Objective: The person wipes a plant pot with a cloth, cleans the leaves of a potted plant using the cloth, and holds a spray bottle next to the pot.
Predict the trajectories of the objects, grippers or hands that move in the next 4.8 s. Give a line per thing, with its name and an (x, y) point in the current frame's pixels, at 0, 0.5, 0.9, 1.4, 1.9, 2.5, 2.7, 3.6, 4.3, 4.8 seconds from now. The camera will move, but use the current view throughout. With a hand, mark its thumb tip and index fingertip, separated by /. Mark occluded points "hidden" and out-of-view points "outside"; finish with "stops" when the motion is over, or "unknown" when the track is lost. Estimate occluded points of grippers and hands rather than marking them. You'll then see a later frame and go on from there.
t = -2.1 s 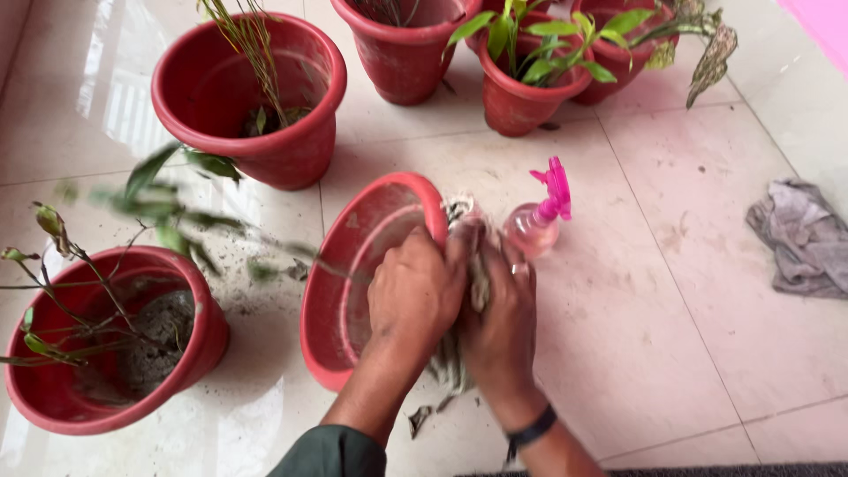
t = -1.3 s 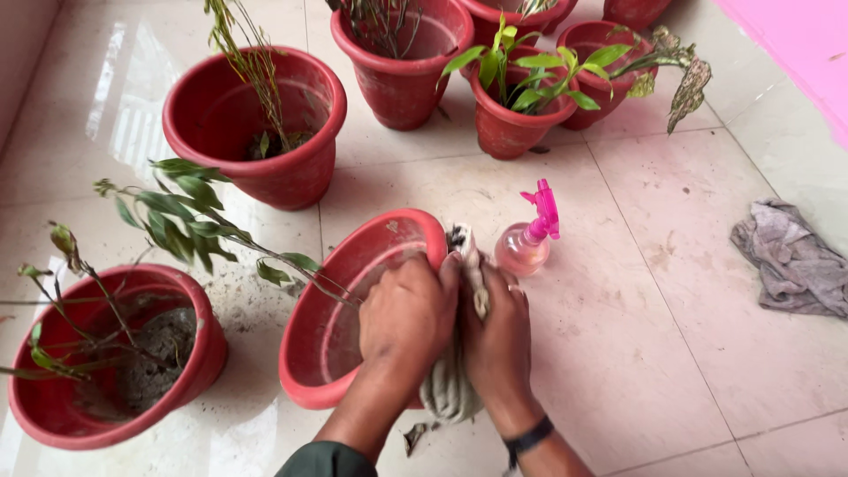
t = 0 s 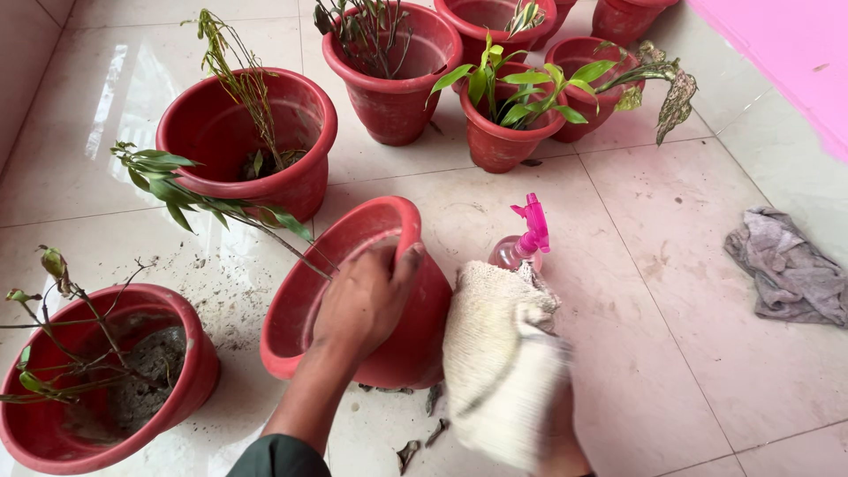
red pot with tall leafy plant: (360, 297) (356, 299) (361, 294) (355, 298) (354, 298) (354, 300) (353, 297) (362, 308) (349, 311) (357, 318)
cream woven cloth: (501, 360) (457, 351) (414, 390) (466, 299) (439, 268) (441, 303) (450, 290) (453, 269) (446, 296) (448, 254)
left hand: (416, 249)/(399, 274) (408, 253)/(398, 260) (434, 259)/(411, 268) (419, 248)/(400, 262) (398, 262)/(400, 275) (410, 285)/(403, 282) (410, 267)/(406, 289) (410, 290)/(393, 308) (411, 267)/(401, 278) (409, 282)/(401, 279)
right hand: (501, 347)/(523, 314) (490, 325)/(507, 310) (466, 334)/(455, 332) (470, 316)/(467, 288) (417, 278)/(430, 248) (416, 326)/(433, 300) (425, 305)/(435, 287) (452, 246)/(439, 245) (429, 313)/(439, 286) (438, 240)/(439, 239)

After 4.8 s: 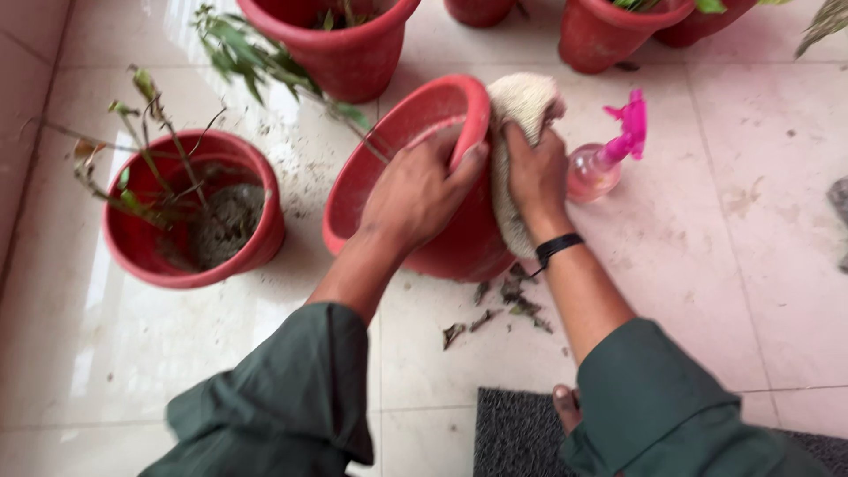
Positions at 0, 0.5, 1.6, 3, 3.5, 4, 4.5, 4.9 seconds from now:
red pot with tall leafy plant: (417, 179) (419, 180) (423, 158) (430, 182) (439, 194) (430, 193) (402, 193) (410, 188)
cream woven cloth: (517, 139) (517, 142) (517, 156) (527, 135) (544, 156) (535, 161) (497, 164) (518, 156)
left hand: (480, 145)/(467, 148) (486, 110)/(448, 133) (477, 87)/(460, 117) (488, 121)/(479, 142) (523, 167)/(484, 185) (510, 152)/(476, 171) (456, 109)/(439, 150) (475, 118)/(456, 148)
right hand: (511, 119)/(509, 122) (507, 129)/(502, 127) (492, 187)/(519, 147) (510, 115)/(520, 114) (539, 133)/(529, 135) (527, 154)/(538, 142) (473, 176)/(490, 148) (492, 165)/(512, 139)

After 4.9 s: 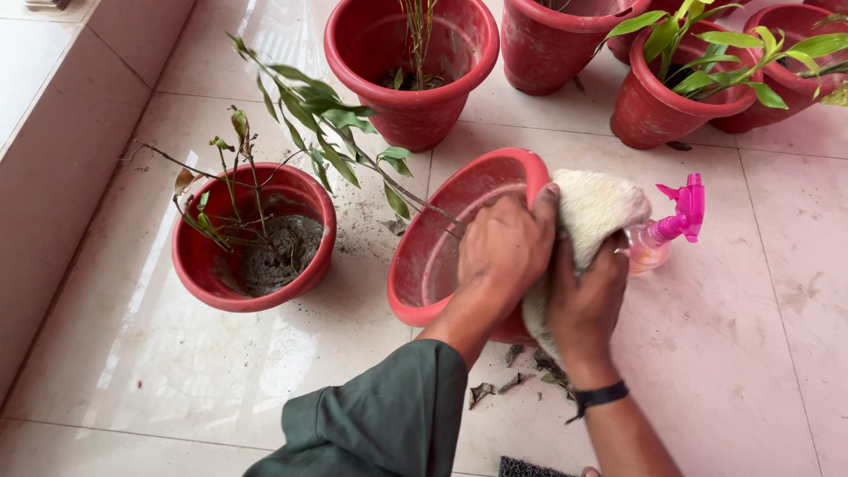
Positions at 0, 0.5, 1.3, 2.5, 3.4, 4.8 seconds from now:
red pot with tall leafy plant: (473, 245) (490, 249) (487, 251) (467, 271) (490, 268) (504, 252)
cream woven cloth: (587, 228) (596, 238) (610, 228) (576, 239) (617, 233) (607, 215)
left hand: (549, 189)/(521, 211) (577, 211)/(550, 239) (569, 214)/(553, 232) (572, 229)/(516, 247) (586, 246)/(553, 244) (591, 221)/(560, 251)
right hand: (560, 234)/(582, 210) (594, 203)/(575, 209) (592, 229)/(598, 218) (574, 236)/(577, 218) (607, 230)/(601, 224) (602, 191)/(589, 173)

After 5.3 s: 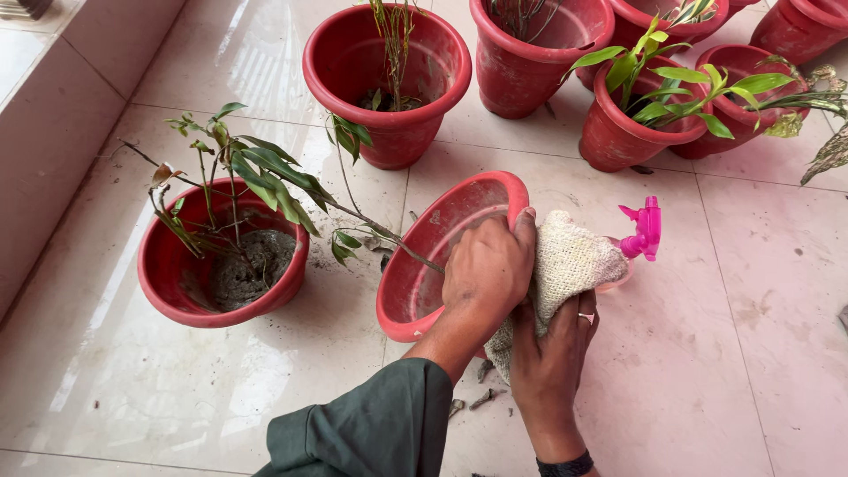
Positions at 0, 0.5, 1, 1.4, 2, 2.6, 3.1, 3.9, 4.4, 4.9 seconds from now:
red pot with tall leafy plant: (460, 262) (472, 269) (456, 289) (479, 273) (456, 268) (477, 263) (464, 283) (498, 262) (494, 267) (487, 263)
cream woven cloth: (563, 272) (566, 243) (559, 267) (579, 256) (567, 261) (583, 226) (559, 228) (593, 269) (612, 310) (637, 295)
left hand: (529, 213)/(507, 239) (535, 225)/(512, 247) (534, 241)/(501, 257) (563, 262)/(522, 280) (535, 226)/(504, 244) (558, 223)/(531, 243) (559, 237)/(520, 243) (521, 299)/(526, 295) (501, 325)/(510, 324) (476, 345)/(483, 351)
right hand: (521, 302)/(557, 264) (561, 220)/(565, 210) (551, 270)/(560, 249) (579, 241)/(578, 229) (547, 274)/(562, 247) (580, 220)/(583, 203) (558, 213)/(547, 213) (612, 226)/(593, 222) (660, 276)/(634, 259) (648, 325)/(644, 297)

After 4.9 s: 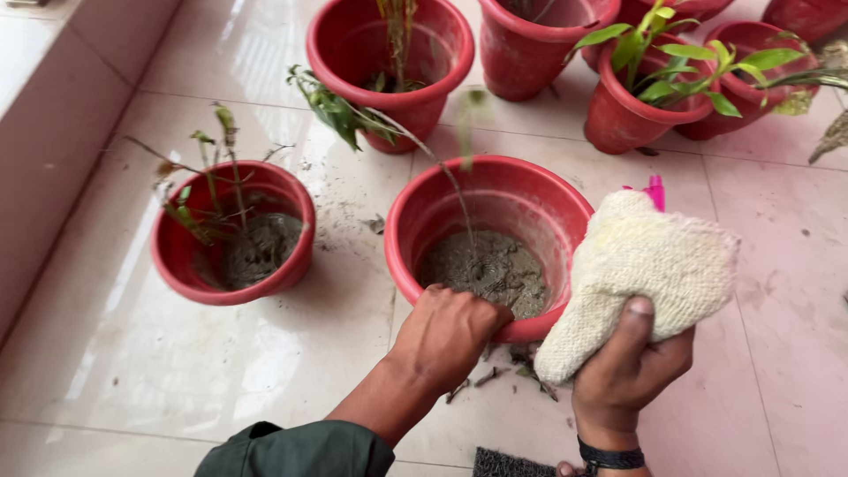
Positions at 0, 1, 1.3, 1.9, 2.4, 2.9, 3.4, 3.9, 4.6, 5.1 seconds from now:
red pot with tall leafy plant: (490, 249) (495, 212) (510, 209) (497, 212) (486, 224) (484, 219) (473, 220) (466, 223) (470, 226) (460, 217)
cream woven cloth: (636, 276) (522, 250) (522, 250) (495, 265) (479, 275) (485, 281) (443, 288) (467, 301) (495, 298) (427, 284)
left hand: (479, 328)/(486, 334) (480, 290)/(481, 299) (509, 317)/(515, 292) (472, 259)/(418, 258) (427, 255)/(424, 253) (437, 267)/(380, 248) (418, 259)/(373, 248) (396, 243)/(383, 227) (418, 275)/(400, 260) (394, 240)/(379, 232)
right hand: (646, 304)/(643, 279) (524, 282)/(536, 244) (537, 293)/(545, 239) (505, 338)/(504, 269) (511, 343)/(496, 273) (526, 334)/(500, 273) (477, 350)/(454, 285) (515, 352)/(473, 284) (524, 323)/(507, 281) (482, 334)/(452, 270)

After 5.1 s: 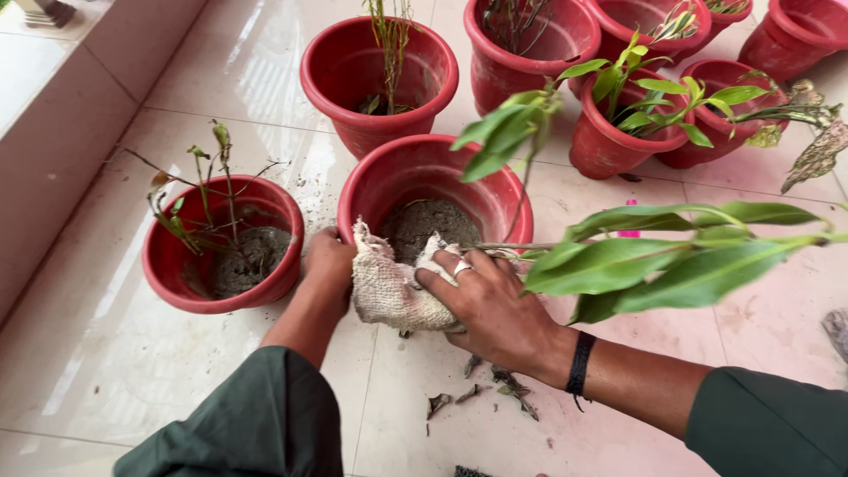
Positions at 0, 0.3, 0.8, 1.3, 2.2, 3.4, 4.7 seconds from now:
cream woven cloth: (400, 285) (433, 295) (456, 287) (460, 319) (458, 316) (457, 304) (453, 311)
left hand: (370, 243)/(356, 235) (361, 245)/(354, 234) (388, 272)/(372, 265) (374, 248)/(361, 231) (388, 275)/(335, 265) (358, 234)/(316, 191) (376, 279)/(339, 268)
right hand: (454, 335)/(425, 272) (480, 333)/(447, 275) (491, 305)/(468, 266) (493, 318)/(469, 286) (495, 311)/(466, 285) (496, 307)/(468, 275) (488, 315)/(464, 283)

